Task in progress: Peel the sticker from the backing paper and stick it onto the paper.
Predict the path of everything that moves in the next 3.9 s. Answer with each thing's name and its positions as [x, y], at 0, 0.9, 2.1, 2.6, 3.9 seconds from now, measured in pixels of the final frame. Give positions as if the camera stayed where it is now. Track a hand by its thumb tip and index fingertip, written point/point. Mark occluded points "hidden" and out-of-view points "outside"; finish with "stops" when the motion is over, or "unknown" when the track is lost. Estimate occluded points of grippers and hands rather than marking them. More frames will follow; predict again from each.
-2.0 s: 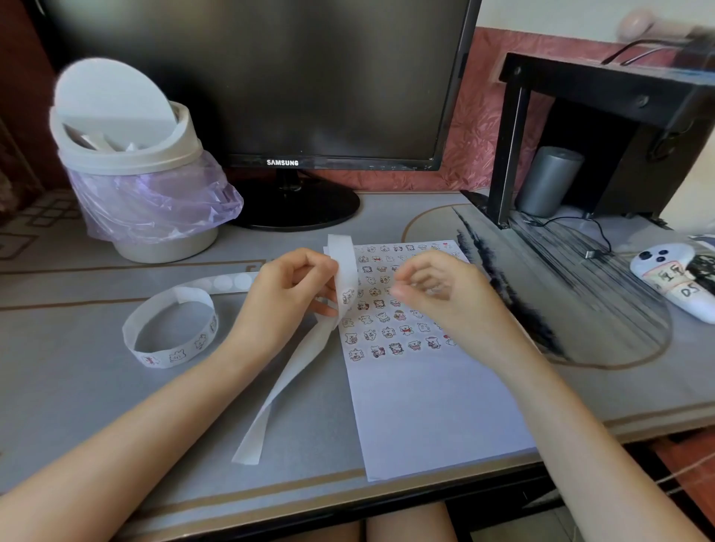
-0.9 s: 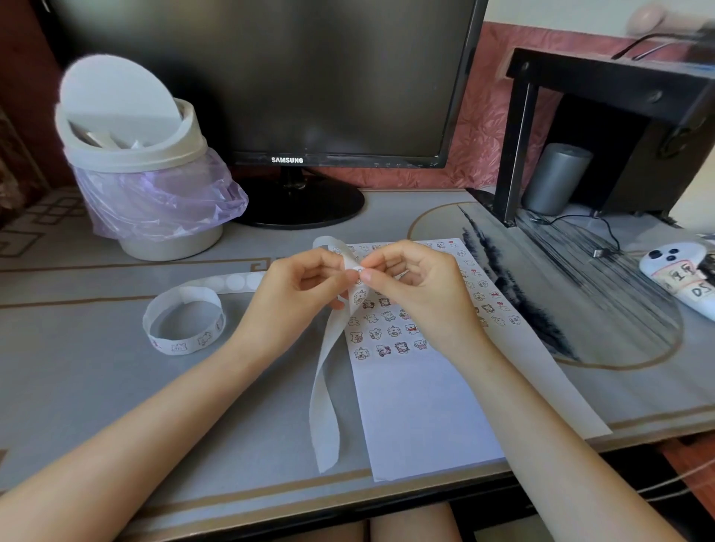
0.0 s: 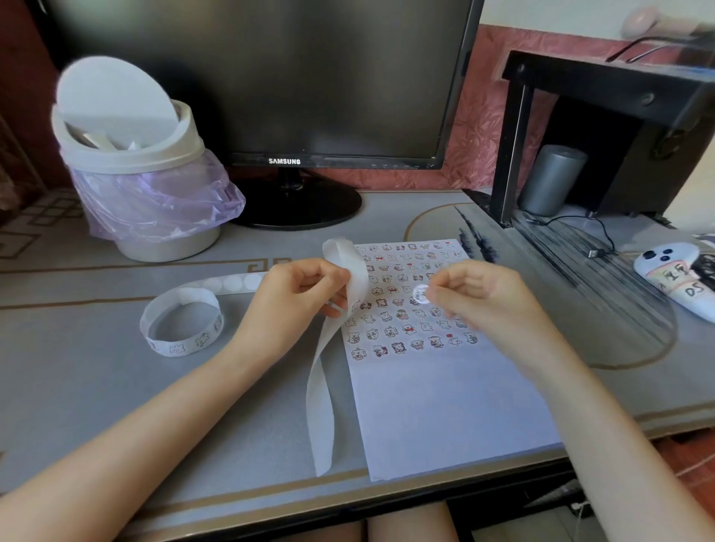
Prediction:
round cartoon sticker: [421, 294] [488, 337] [487, 338] hidden [487, 338]
right hand: [421, 289]/[427, 290] [481, 329]/[486, 333] [483, 323]/[491, 321] [476, 341]/[489, 324] [357, 274]/[360, 261]

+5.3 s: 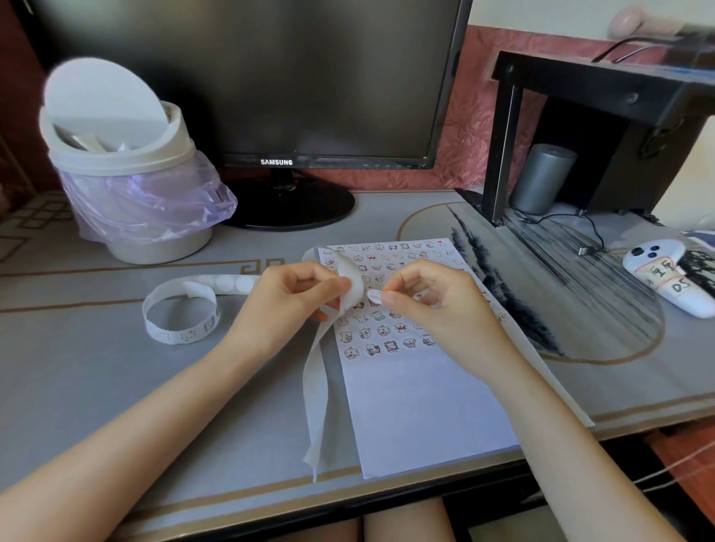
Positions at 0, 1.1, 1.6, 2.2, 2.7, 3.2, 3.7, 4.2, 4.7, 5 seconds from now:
white sticker backing strip: [344, 284] [356, 299] [357, 300] [357, 299] [357, 298] [356, 297] [343, 278] [326, 261] [342, 263] [343, 267]
round cartoon sticker: [375, 296] [498, 331] stops
round cartoon sticker: hidden hidden hidden hidden hidden hidden [342, 303] [330, 278] [346, 264] [349, 266]
left hand: [346, 281]/[347, 297] [357, 299]/[354, 316] [357, 298]/[353, 315] [357, 298]/[353, 315] [356, 296]/[351, 316] [356, 295]/[350, 315] [340, 273]/[343, 287] [318, 246]/[326, 256] [347, 269]/[349, 270] [346, 276]/[351, 268]
right hand: [378, 296]/[382, 295] [489, 325]/[495, 328] [487, 328]/[494, 329] [485, 332]/[497, 311] [487, 322]/[493, 316] [494, 333]/[493, 318] [485, 273]/[484, 273] [335, 282]/[340, 262] [350, 269]/[353, 259] [351, 269]/[352, 258]

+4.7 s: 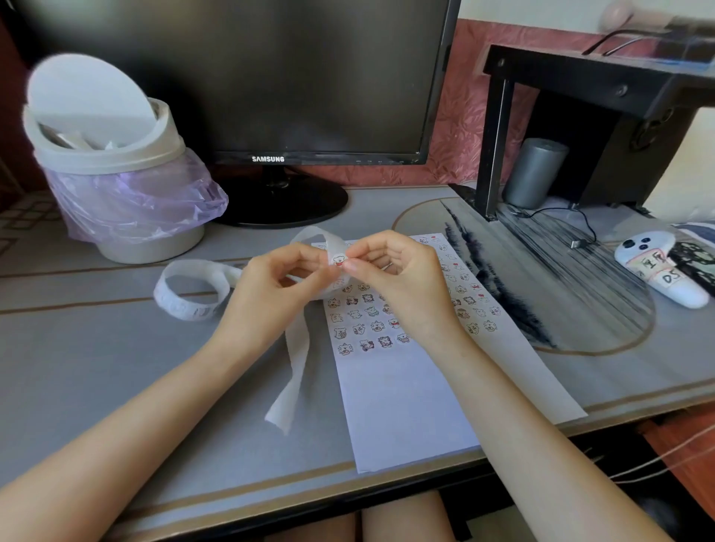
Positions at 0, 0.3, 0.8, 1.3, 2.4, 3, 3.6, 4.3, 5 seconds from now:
white sticker backing strip: [334, 259] [335, 263] [336, 263] [334, 265] [348, 285] [348, 286] [349, 285] [349, 285] [336, 271]
round cartoon sticker: [338, 260] [341, 262] [342, 264] [344, 284] [509, 322] stops
left hand: [339, 265]/[341, 266] [338, 272]/[343, 264] [341, 269]/[346, 272] [328, 264]/[334, 279] [341, 284]/[345, 299] [342, 285]/[347, 300] [342, 286]/[347, 300] [342, 284]/[347, 298] [325, 261]/[330, 276]
right hand: [342, 265]/[345, 255] [343, 265]/[344, 254] [343, 267]/[346, 262] [345, 283]/[348, 281] [501, 317]/[504, 319] [499, 321]/[504, 321] [495, 323]/[509, 310] [509, 309]/[512, 301] [430, 265]/[431, 262]

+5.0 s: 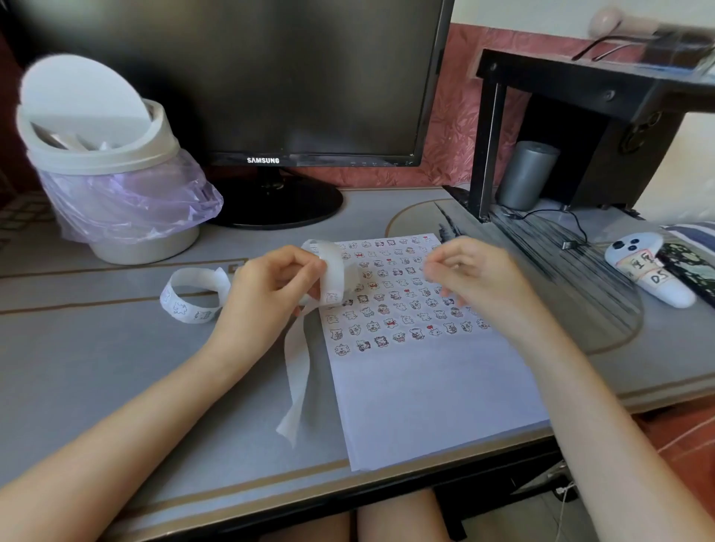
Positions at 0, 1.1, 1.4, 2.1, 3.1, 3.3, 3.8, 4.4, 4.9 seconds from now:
white sticker backing strip: [331, 272] [323, 264] [324, 264] [325, 268] [327, 271] [326, 272] [327, 271] [323, 267] [318, 262]
round cartoon sticker: [332, 296] [328, 268] [327, 271] [350, 353] [347, 368] stops
round cartoon sticker: hidden hidden hidden hidden hidden hidden [328, 296] [325, 290] [322, 278]
left hand: [320, 262]/[325, 277] [317, 257]/[326, 267] [317, 258]/[325, 274] [314, 261]/[321, 278] [316, 262]/[323, 278] [316, 262]/[322, 278] [315, 262]/[322, 278] [309, 256]/[318, 272] [303, 245]/[317, 262]
right hand: [423, 266]/[425, 263] [332, 265]/[332, 257] [330, 269]/[330, 267] [346, 347]/[351, 343] [343, 362]/[346, 360] [341, 363]/[347, 360] [347, 354]/[353, 342] [341, 326]/[349, 324] [327, 278]/[330, 268]

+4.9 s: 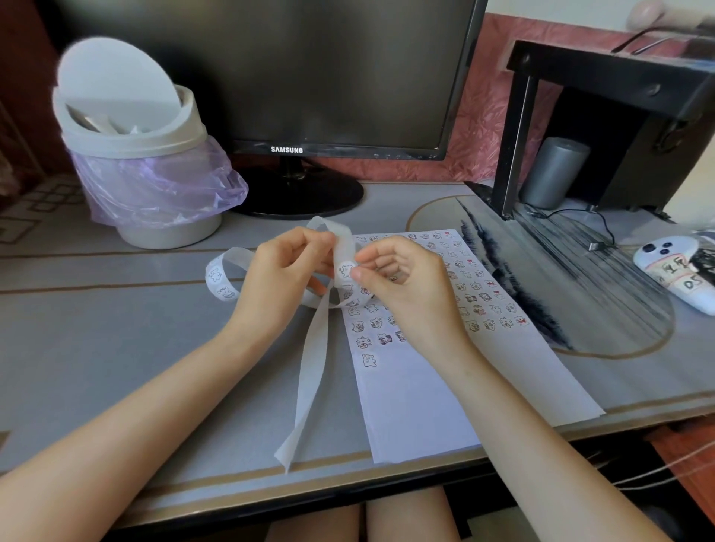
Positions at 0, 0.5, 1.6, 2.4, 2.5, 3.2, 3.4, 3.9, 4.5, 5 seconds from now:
white sticker backing strip: [343, 253] [349, 257] [352, 264] [353, 264] [352, 264] [353, 265] [353, 265] [353, 264] [352, 261] [342, 254]
round cartoon sticker: [346, 269] [356, 263] [386, 314] [390, 357] stops
round cartoon sticker: hidden hidden [351, 289] [350, 290] [350, 290] [351, 289] [351, 289] [351, 290] [351, 287] [345, 272]
left hand: [328, 235]/[342, 253] [345, 253]/[350, 266] [344, 258]/[345, 269] [341, 257]/[346, 269] [342, 258]/[345, 268] [341, 257]/[343, 270] [342, 258]/[344, 270] [343, 257]/[345, 268] [341, 253]/[344, 267] [332, 237]/[336, 249]
right hand: [351, 270]/[355, 260] [358, 266]/[357, 255] [382, 304]/[387, 304] [381, 349]/[387, 346] [382, 349]/[387, 348] [378, 353]/[390, 353] [380, 351]/[394, 337] [378, 344]/[394, 333] [381, 332]/[390, 330] [345, 272]/[354, 256]

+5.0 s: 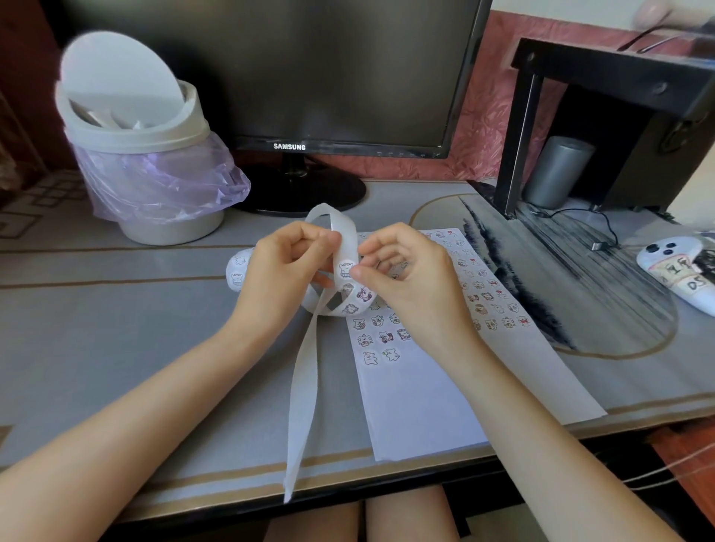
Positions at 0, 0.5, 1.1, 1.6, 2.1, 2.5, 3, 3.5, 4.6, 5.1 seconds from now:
white sticker backing strip: [345, 251] [355, 252] [357, 253] [359, 260] [358, 261] [358, 261] [359, 261] [359, 261] [345, 251] [350, 250]
round cartoon sticker: [347, 269] [359, 257] [361, 266] [402, 299] [411, 348] stops
left hand: [335, 234]/[339, 246] [349, 249]/[356, 258] [349, 252]/[356, 266] [348, 253]/[353, 270] [347, 255]/[353, 269] [348, 254]/[355, 270] [348, 253]/[355, 269] [348, 254]/[355, 270] [331, 233]/[338, 247] [340, 233]/[353, 256]
right hand: [348, 270]/[357, 254] [363, 257]/[364, 246] [364, 265]/[363, 261] [402, 293]/[407, 296] [405, 344]/[408, 341] [405, 347]/[409, 343] [405, 347]/[410, 343] [404, 349]/[415, 327] [352, 273]/[361, 253] [359, 264]/[364, 251]

